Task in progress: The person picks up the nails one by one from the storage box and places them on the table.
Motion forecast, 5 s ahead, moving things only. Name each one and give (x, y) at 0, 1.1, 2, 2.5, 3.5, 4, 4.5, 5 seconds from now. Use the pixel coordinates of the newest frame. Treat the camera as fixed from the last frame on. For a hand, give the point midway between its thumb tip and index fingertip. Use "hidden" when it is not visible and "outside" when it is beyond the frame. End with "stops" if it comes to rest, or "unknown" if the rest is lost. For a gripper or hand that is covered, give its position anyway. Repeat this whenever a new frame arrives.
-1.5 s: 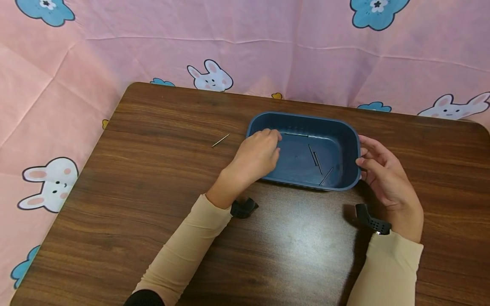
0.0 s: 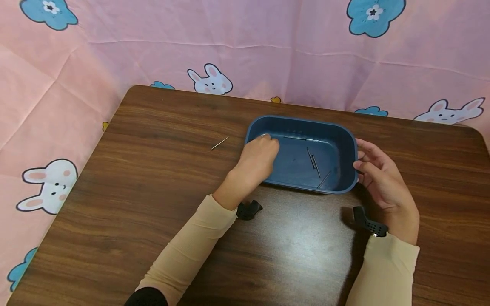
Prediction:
left hand: (264, 155) (264, 157) (277, 153) (278, 150) (285, 151) (282, 153) stops

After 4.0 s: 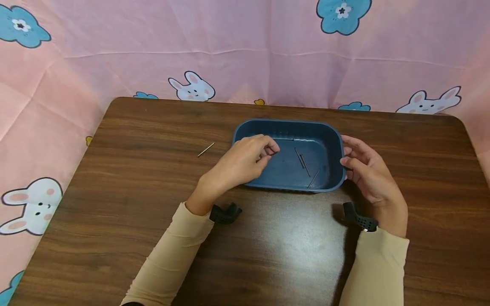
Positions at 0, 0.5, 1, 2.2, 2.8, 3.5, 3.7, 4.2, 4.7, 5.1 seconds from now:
left hand: (265, 155) (265, 155) (264, 153) (254, 144) (250, 143) (249, 145) (249, 146) (246, 144) (239, 141) (235, 140)

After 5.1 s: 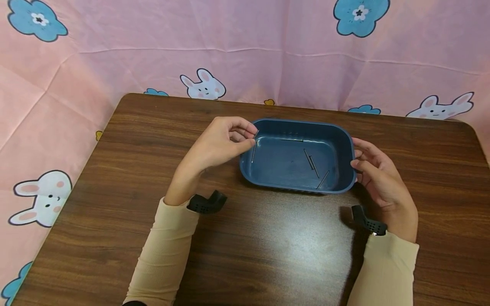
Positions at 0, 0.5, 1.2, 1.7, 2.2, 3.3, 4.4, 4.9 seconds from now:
left hand: (247, 139) (240, 139) (236, 138) (229, 136) (224, 136) (219, 139) (215, 144) (214, 143)

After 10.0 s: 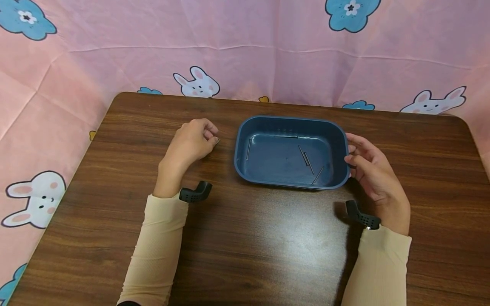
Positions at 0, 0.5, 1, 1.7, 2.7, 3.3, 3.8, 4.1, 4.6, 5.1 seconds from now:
left hand: (209, 136) (209, 132) (213, 128) (230, 129) (244, 130) (253, 132) (254, 148) (256, 147) stops

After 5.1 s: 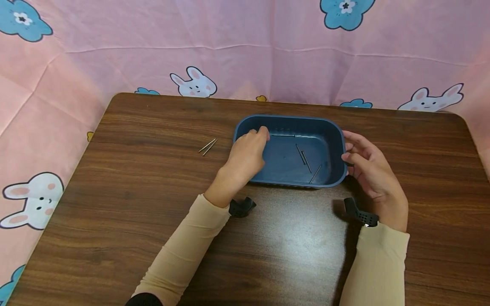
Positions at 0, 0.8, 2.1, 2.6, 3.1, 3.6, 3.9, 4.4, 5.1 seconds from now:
thin metal nail: hidden hidden hidden hidden hidden (260, 149) (260, 147) (259, 146) (254, 141)

